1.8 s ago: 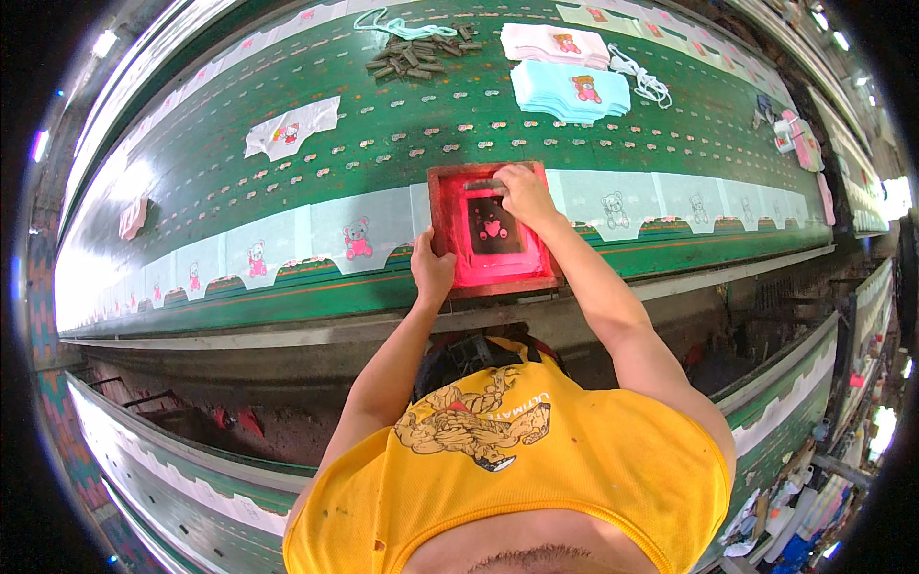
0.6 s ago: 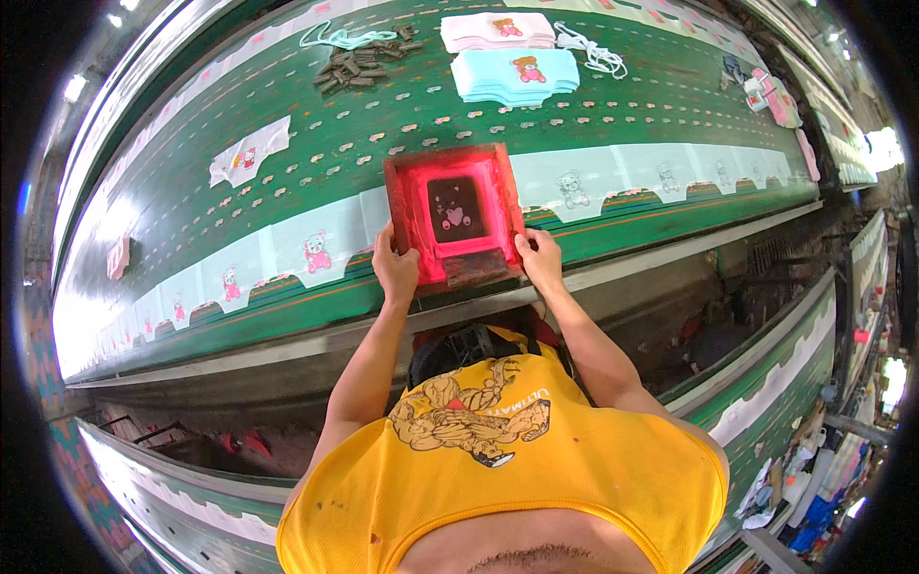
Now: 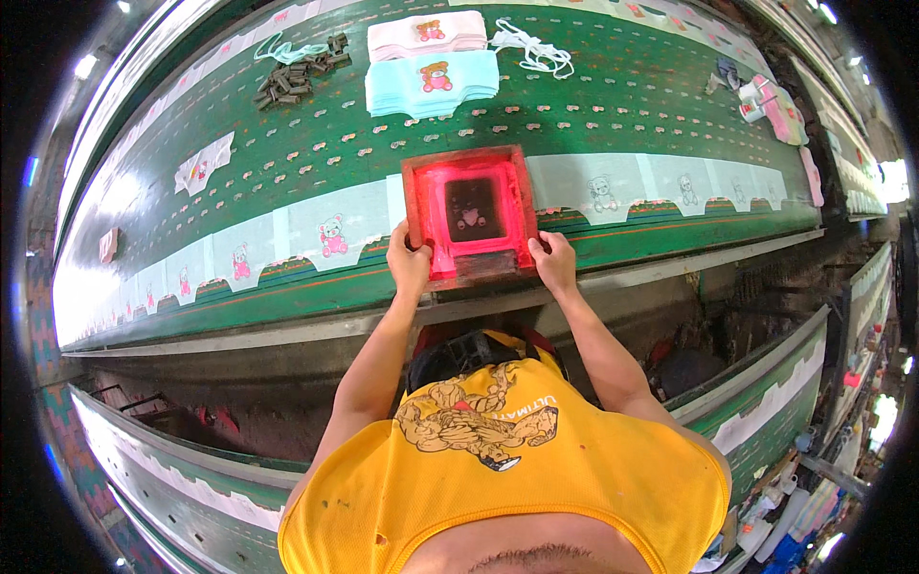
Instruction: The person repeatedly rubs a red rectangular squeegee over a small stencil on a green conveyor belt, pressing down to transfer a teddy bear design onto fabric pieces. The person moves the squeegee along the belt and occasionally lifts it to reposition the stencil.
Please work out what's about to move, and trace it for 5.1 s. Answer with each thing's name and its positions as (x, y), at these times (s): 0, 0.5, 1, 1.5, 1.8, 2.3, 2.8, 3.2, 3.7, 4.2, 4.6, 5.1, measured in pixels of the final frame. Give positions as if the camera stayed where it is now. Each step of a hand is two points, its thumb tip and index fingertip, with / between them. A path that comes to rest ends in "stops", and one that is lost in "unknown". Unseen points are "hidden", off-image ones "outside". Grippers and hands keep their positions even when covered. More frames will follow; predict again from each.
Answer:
red wooden screen-printing frame: (471, 217) (471, 218) (471, 218) (472, 217) (471, 218) (472, 217) (474, 217) (474, 217) (475, 218) (475, 216) (472, 218) (559, 199)
small wooden squeegee: (485, 264) (486, 265) (486, 265) (486, 265) (486, 265) (486, 265) (485, 266) (481, 258) (469, 177) (478, 258) (482, 261) (565, 244)
right hand: (531, 239)/(540, 234) (497, 288)/(499, 259) (480, 205)/(494, 149) (476, 203)/(491, 145) (474, 204)/(486, 147) (467, 214)/(474, 158) (487, 273)/(494, 254) (492, 265)/(488, 252) (477, 180)/(475, 176) (491, 260)/(482, 249) (528, 238)/(537, 230) (607, 220)/(611, 221)

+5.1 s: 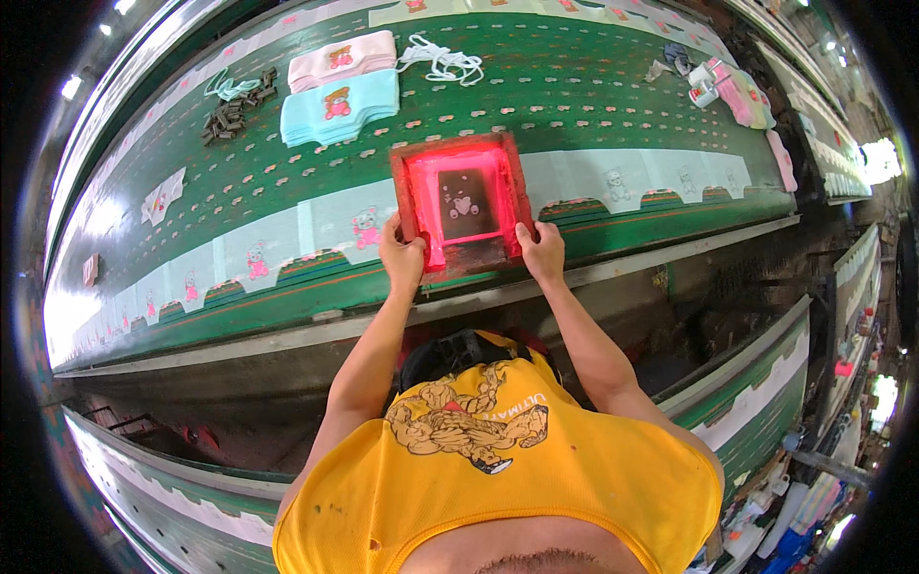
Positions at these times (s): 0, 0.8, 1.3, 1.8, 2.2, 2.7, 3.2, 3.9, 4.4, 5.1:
red wooden screen-printing frame: (462, 208) (504, 209) (504, 207) (505, 209) (503, 210) (505, 208) (587, 189) (604, 195) stops
small wooden squeegee: (474, 254) (512, 252) (513, 243) (501, 174) (510, 231) (518, 253) (602, 231) (615, 235) stops
left hand: (418, 239)/(404, 211) (458, 236)/(442, 212) (463, 236)/(446, 212) (465, 238)/(448, 214) (463, 240)/(446, 216) (465, 235)/(451, 211) (554, 215)/(541, 187) (571, 219)/(556, 194) stops
right hand: (516, 225)/(527, 227) (552, 235)/(561, 220) (531, 250)/(521, 237) (511, 179)/(508, 172) (526, 237)/(517, 225) (561, 222)/(568, 219) (634, 202)/(632, 207) (647, 212)/(645, 210) (609, 191)/(623, 146) (602, 190)/(612, 142)

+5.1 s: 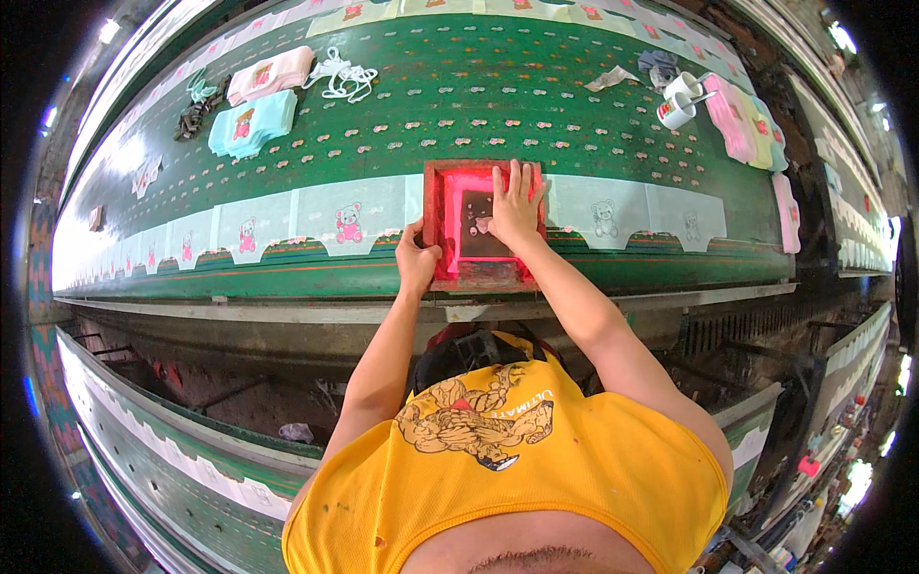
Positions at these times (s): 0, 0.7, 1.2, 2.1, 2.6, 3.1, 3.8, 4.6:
red wooden screen-printing frame: (484, 225) (487, 226) (487, 227) (485, 226) (484, 226) (485, 225) (580, 222) (595, 227)
small wooden squeegee: (487, 273) (487, 273) (488, 274) (490, 204) (488, 229) (484, 271) (579, 267) (593, 271)
left hand: (436, 250)/(427, 221) (439, 249)/(429, 219) (439, 247)/(428, 219) (440, 249)/(427, 222) (438, 249)/(425, 222) (436, 246)/(427, 219) (535, 242)/(524, 213) (552, 246)/(538, 218)
right hand: (485, 220)/(502, 164) (476, 224)/(492, 168) (493, 280)/(504, 263) (500, 224)/(494, 212) (497, 234)/(494, 224) (507, 273)/(517, 254) (631, 247)/(632, 245) (632, 239)/(650, 219)

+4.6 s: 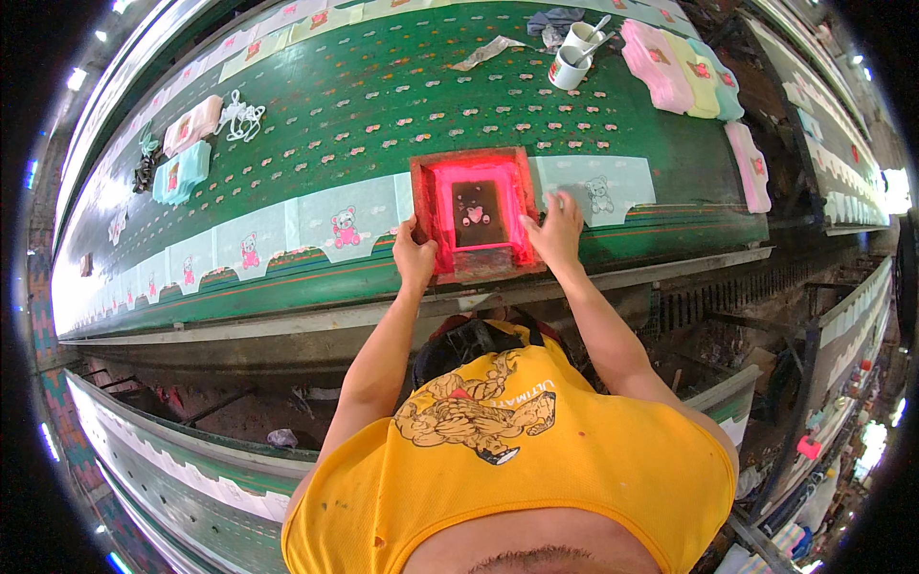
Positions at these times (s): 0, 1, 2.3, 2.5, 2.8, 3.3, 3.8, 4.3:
right hand: (523, 221)/(545, 195) (483, 207)/(492, 147) (478, 189)/(501, 136) (495, 150)/(536, 122) (500, 151)/(546, 128) (526, 151)/(552, 142) (528, 162)/(552, 154) (497, 251)/(507, 229)

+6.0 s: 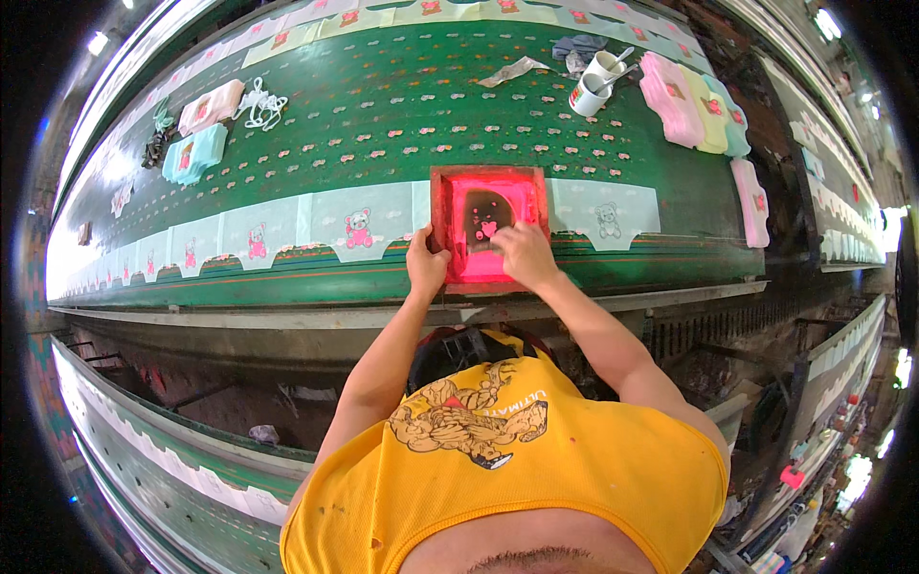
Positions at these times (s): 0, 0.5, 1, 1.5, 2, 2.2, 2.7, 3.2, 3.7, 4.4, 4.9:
red wooden screen-printing frame: (490, 228) (492, 221) (489, 223) (510, 214) (592, 220) (596, 221) (599, 223) (592, 222) (593, 224) (595, 224) (604, 219)
small wooden squeegee: (495, 244) (494, 253) (493, 269) (515, 264) (594, 265) (595, 265) (596, 267) (600, 261) (595, 194) (598, 269) (601, 266)
left hand: (445, 252)/(430, 227) (447, 246)/(432, 220) (444, 244)/(430, 219) (465, 238)/(453, 208) (552, 238)/(539, 211) (556, 239)/(544, 213) (553, 242)/(539, 216) (555, 242)/(541, 217) (555, 246)/(540, 220) (557, 243)/(544, 219) (566, 238)/(555, 208)
right hand: (503, 248)/(496, 239) (506, 259)/(498, 249) (522, 255)/(536, 242) (561, 244)/(570, 242) (633, 245)/(640, 243) (635, 248)/(641, 244) (628, 267)/(637, 248) (617, 266)/(613, 255) (609, 198)/(605, 189) (616, 279)/(612, 262) (643, 248)/(646, 246)

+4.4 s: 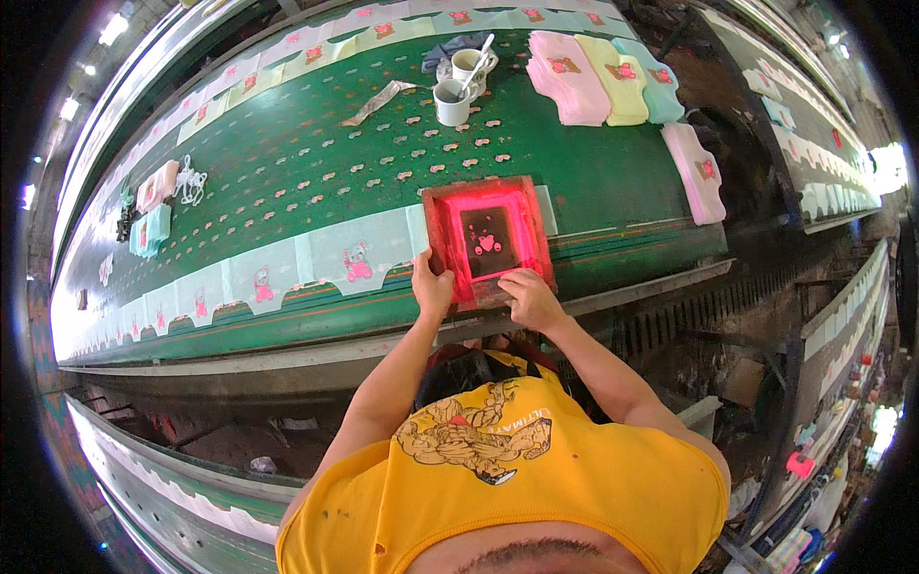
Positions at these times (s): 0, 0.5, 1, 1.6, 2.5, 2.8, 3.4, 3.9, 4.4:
red wooden screen-printing frame: (487, 243) (492, 236) (631, 256) (712, 329) (781, 289) (781, 254) (760, 163) (713, 85) (663, 17)
small wooden squeegee: (495, 290) (504, 285) (615, 306) (681, 355) (766, 307) (771, 278) (767, 194) (727, 113) (680, 38)
left hand: (446, 271)/(429, 248) (449, 265)/(432, 237) (574, 260)/(574, 226) (682, 299)/(699, 278) (764, 265)/(773, 249) (762, 236)/(767, 218) (744, 174)/(739, 153) (701, 100)/(690, 81) (656, 30)/(641, 16)
right hand: (512, 299)/(503, 282) (547, 258)/(556, 253) (654, 309)/(664, 305) (704, 381)/(703, 383) (778, 330)/(776, 335) (786, 293)/(784, 296) (781, 183)/(778, 182) (736, 100)/(734, 100) (685, 25)/(684, 27)

